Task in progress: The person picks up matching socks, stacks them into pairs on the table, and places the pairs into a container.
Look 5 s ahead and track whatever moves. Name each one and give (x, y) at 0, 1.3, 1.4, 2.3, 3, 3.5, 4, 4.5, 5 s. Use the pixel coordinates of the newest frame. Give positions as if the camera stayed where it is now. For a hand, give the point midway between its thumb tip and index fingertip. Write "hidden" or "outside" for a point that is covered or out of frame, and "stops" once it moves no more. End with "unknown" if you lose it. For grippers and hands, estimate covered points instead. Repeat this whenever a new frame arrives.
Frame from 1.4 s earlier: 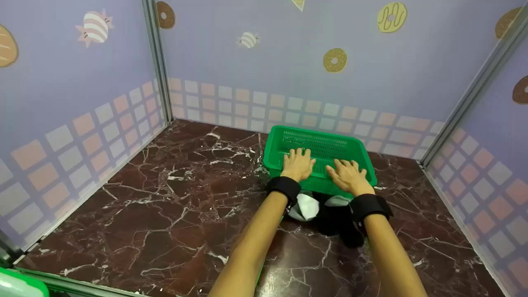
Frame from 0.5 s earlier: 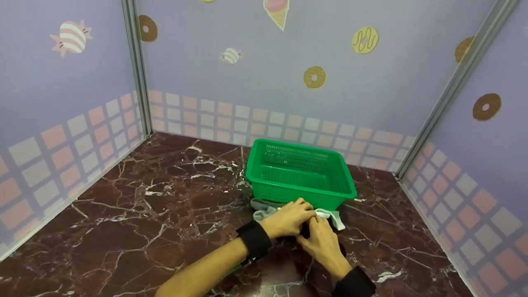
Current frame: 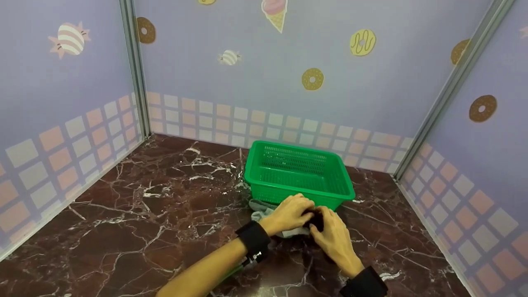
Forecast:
black sock: (316, 220) (314, 226) (309, 233) (301, 275) stops
black sock: (331, 244) (331, 244) (331, 244) (331, 244) (331, 244) (318, 234) (314, 242) (320, 236) (317, 224)
left hand: (311, 210) (292, 209) (288, 213) (269, 256) (266, 255) (283, 247) (293, 243) (293, 240) (303, 223)
right hand: (311, 213) (346, 226) (343, 234) (327, 272) (325, 270) (312, 232) (315, 231) (320, 215) (320, 204)

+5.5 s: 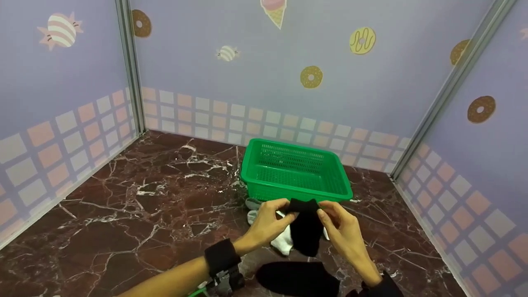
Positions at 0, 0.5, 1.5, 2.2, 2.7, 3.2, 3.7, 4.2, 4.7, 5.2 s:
black sock: (297, 278) (297, 278) (297, 278) (297, 278) (297, 278) (297, 278) (297, 278) (300, 282) (300, 282) (305, 270)
black sock: (306, 227) (300, 224) (308, 227) (318, 241) (306, 256) (299, 273) (298, 275) (297, 275) (298, 277) (303, 257)
left hand: (295, 210) (298, 216) (293, 212) (285, 235) (272, 231) (263, 253) (260, 258) (267, 258) (268, 269) (274, 242)
right hand: (316, 204) (306, 202) (319, 197) (345, 226) (334, 254) (325, 266) (322, 270) (322, 270) (321, 276) (327, 251)

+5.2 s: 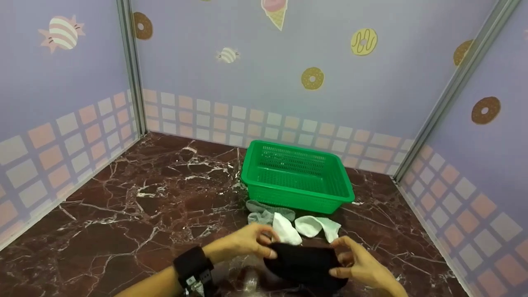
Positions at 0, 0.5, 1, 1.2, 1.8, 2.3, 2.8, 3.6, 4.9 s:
black sock: (304, 274) (306, 207) (303, 177) (296, 182) (290, 185) hidden hidden hidden hidden
black sock: (304, 261) (306, 201) (303, 173) (297, 178) (290, 184) (297, 186) (305, 189) stops
white sock: (285, 229) (285, 229) (285, 229) (285, 229) (285, 229) (285, 229) (285, 229) (303, 240) (318, 274)
left hand: (274, 245) (276, 187) (277, 162) (274, 169) (274, 174) (276, 175) (283, 206) (295, 232) (285, 273)
right hand: (328, 255) (334, 208) (324, 174) (317, 183) (301, 181) (302, 186) (300, 200) (311, 238) (345, 253)

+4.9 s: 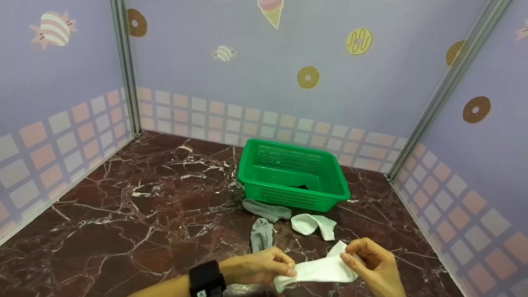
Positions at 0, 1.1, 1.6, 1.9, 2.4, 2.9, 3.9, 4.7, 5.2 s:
white sock: (318, 269) (302, 274) (300, 280) stops
white sock: (314, 224) (314, 224) (314, 224) (314, 224) (314, 224) (314, 224) (312, 222) (314, 224) (317, 236)
left hand: (283, 270) (272, 247) (267, 269) (264, 264) (260, 264) (266, 246) (296, 205) (306, 225) (287, 232)
right hand: (342, 249) (333, 275) (328, 272) (323, 274) (322, 274) (333, 248) (323, 216) (326, 200) (342, 223)

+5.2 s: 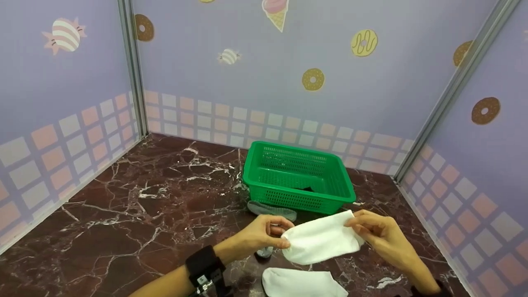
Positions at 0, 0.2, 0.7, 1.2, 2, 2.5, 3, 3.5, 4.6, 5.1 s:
white sock: (303, 283) (303, 283) (303, 283) (303, 283) (303, 283) (304, 291) (301, 289) (306, 260) (301, 180) (296, 186)
white sock: (322, 238) (318, 242) (312, 257) (306, 266) (304, 284) (305, 284) (302, 283) (307, 254) (302, 176) (297, 183)
left hand: (291, 235) (286, 230) (275, 232) (269, 242) (263, 270) (270, 265) (274, 278) (275, 240) (280, 169) (275, 179)
right hand: (347, 226) (346, 236) (344, 256) (338, 265) (333, 277) (335, 275) (330, 284) (340, 256) (320, 176) (312, 186)

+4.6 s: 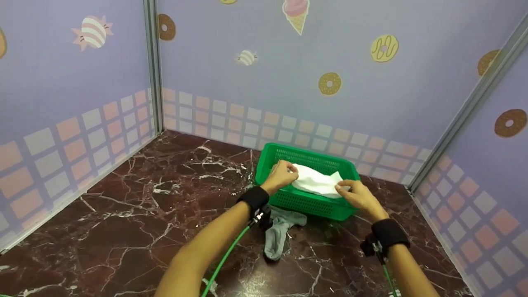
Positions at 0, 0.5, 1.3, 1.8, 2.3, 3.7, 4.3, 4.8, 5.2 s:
gray sock: (276, 238) (276, 238) (276, 238) (280, 248) (295, 239) (321, 274) (317, 282) (315, 279) (312, 281)
left hand: (293, 172) (288, 181) (292, 180) (280, 228) (288, 233) (296, 242) (292, 258) (283, 260) (281, 261)
right hand: (333, 182) (324, 191) (323, 184) (320, 218) (315, 241) (325, 279) (328, 284) (326, 277) (323, 281)

